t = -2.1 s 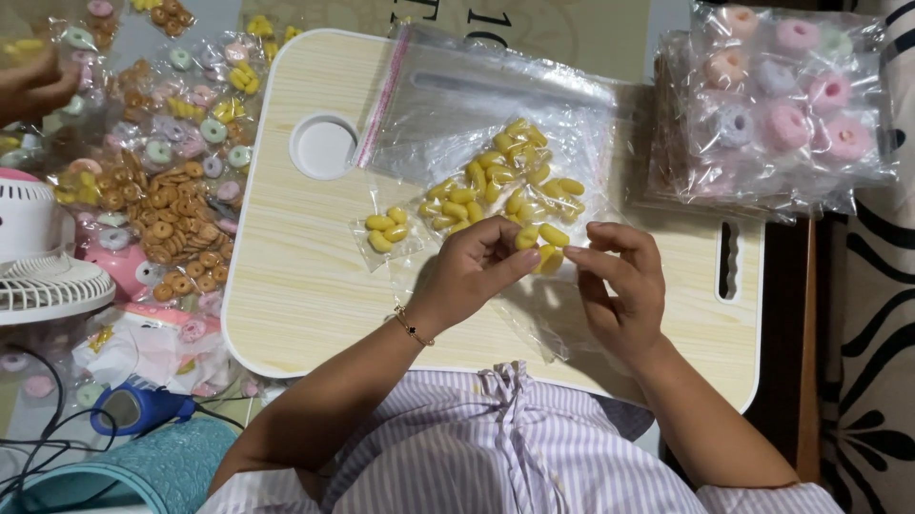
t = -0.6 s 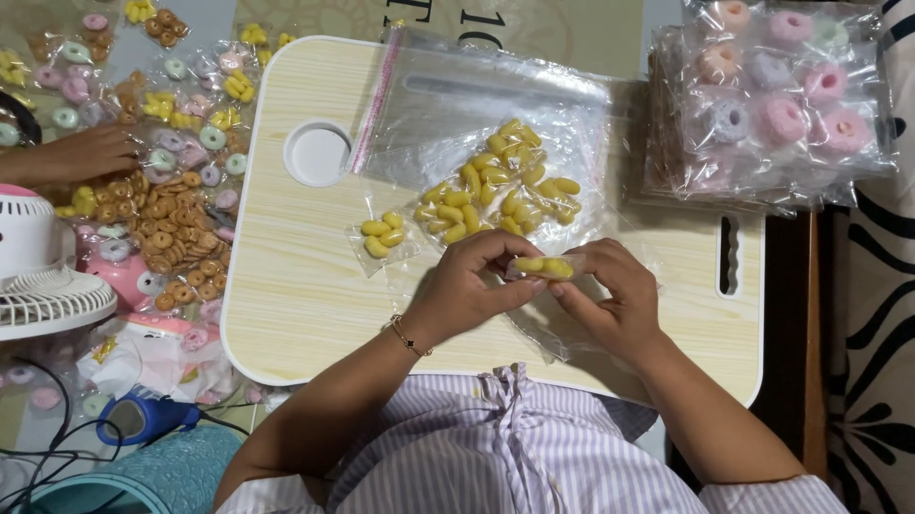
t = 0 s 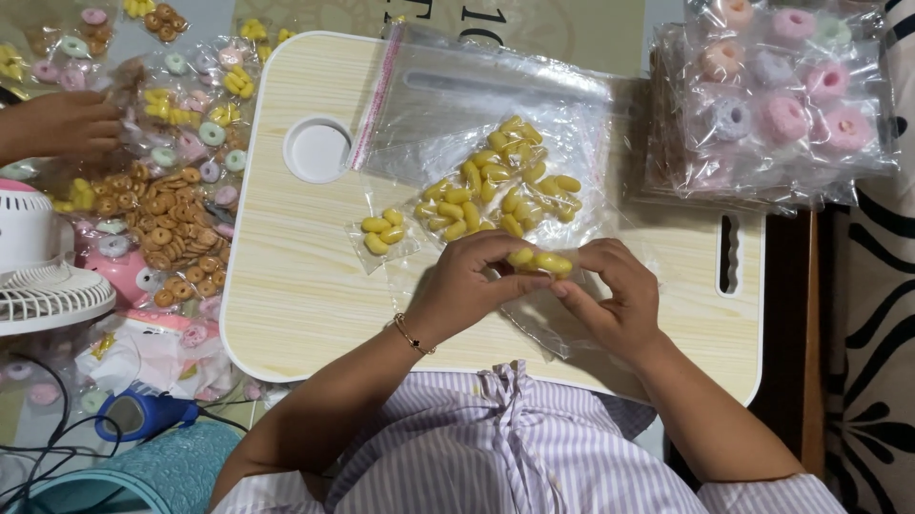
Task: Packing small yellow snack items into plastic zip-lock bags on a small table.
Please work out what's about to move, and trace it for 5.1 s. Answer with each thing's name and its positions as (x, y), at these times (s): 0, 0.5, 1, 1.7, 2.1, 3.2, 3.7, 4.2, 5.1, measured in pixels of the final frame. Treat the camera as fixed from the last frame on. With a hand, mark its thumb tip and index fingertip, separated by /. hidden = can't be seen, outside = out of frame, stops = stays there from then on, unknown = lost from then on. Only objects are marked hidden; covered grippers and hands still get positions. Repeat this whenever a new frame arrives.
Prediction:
left hand: (547, 279)/(545, 254) (546, 283)/(546, 263) (552, 296)/(553, 258) (552, 296)/(554, 259) (553, 294)/(556, 263) (546, 276)/(543, 234) (534, 262)/(530, 237) (511, 232)/(526, 216) (548, 296)/(548, 258)
right hand: (552, 281)/(559, 264) (564, 278)/(569, 250) (564, 275)/(567, 252) (568, 278)/(568, 255) (569, 273)/(566, 252) (593, 264)/(588, 262) (569, 269)/(573, 269) (584, 263)/(583, 266) (565, 274)/(564, 259)

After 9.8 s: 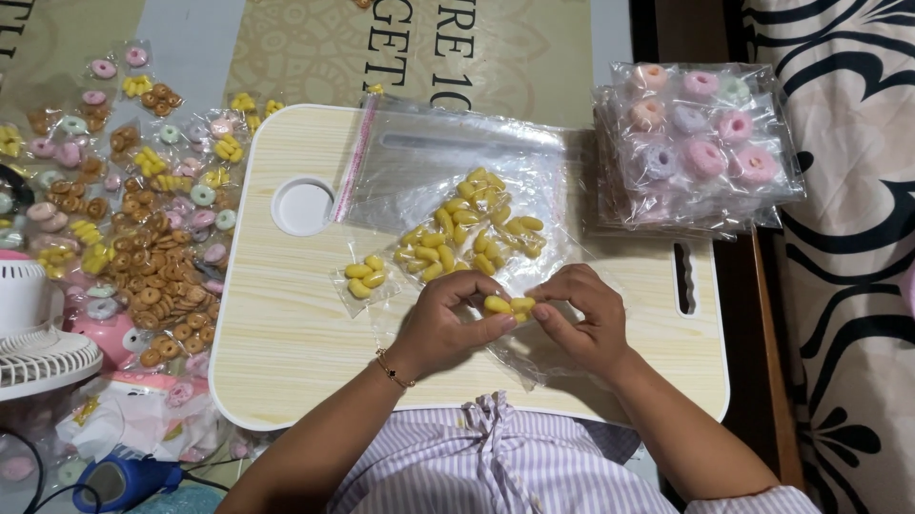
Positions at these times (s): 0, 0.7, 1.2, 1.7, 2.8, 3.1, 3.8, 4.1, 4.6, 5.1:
small clear packet of yellow snacks: (510, 307) (528, 298) (718, 316) (578, 349) (528, 309) stops
large clear bag of yellow snack packets: (476, 253) (476, 253) (476, 253) (494, 268) (491, 272) stops
left hand: (515, 324)/(507, 304) (520, 326)/(515, 298) (543, 368)/(547, 301) (548, 383)/(553, 315) (478, 285)/(492, 251) stops
right hand: (533, 302)/(529, 296) (541, 307)/(546, 293) (750, 332)/(741, 320) (594, 346)/(589, 354) (521, 332)/(519, 275) (512, 300)/(515, 247) stops

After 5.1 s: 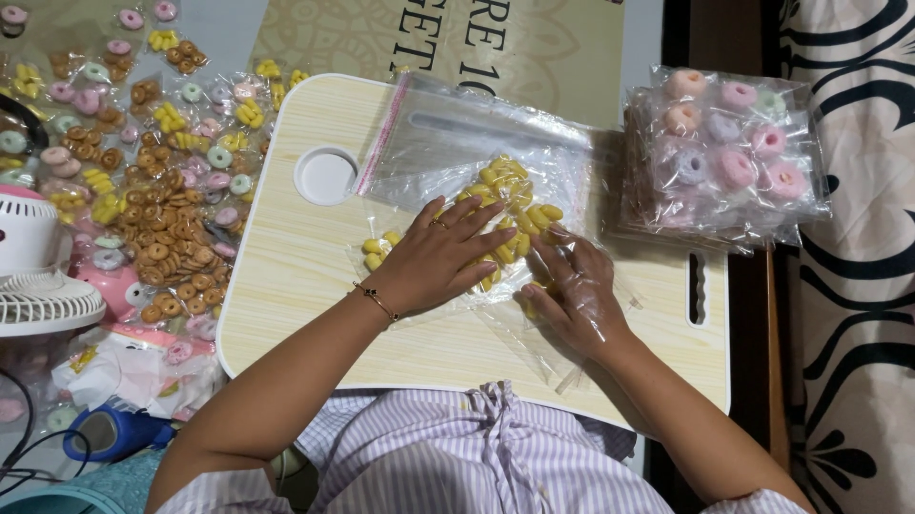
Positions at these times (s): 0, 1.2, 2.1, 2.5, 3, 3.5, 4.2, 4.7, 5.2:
small clear packet of yellow snacks: (536, 296) (536, 296) (534, 299) (543, 301) (527, 310) (518, 270) (498, 277) (497, 278) hidden
right hand: (525, 289)/(533, 232) (527, 287)/(534, 233) (526, 291)/(533, 237) (548, 308)/(545, 271) (533, 326)/(526, 285) (541, 279)/(533, 239) (506, 302)/(502, 283) (505, 305)/(505, 295) (492, 315)/(482, 285)

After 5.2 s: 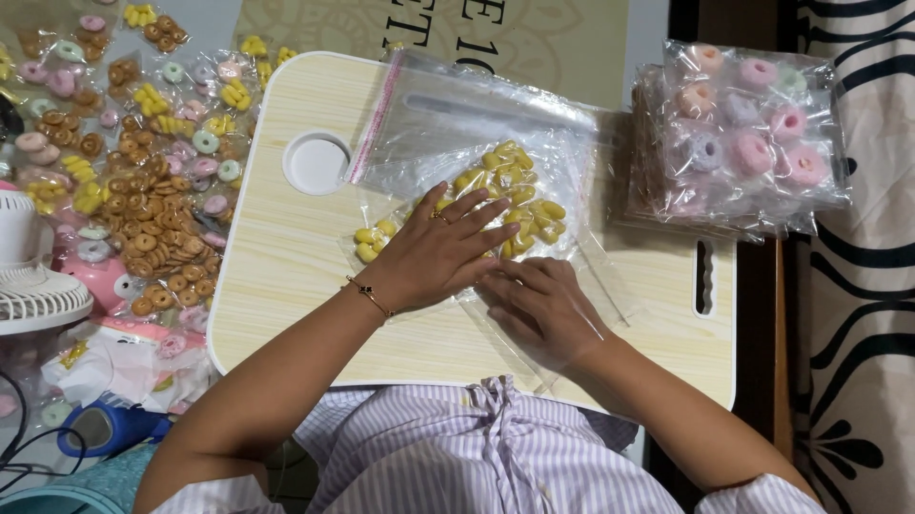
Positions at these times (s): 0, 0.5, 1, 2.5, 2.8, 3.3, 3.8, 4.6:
right hand: (491, 309)/(480, 277) (489, 310)/(479, 274) (500, 291)/(517, 229) stops

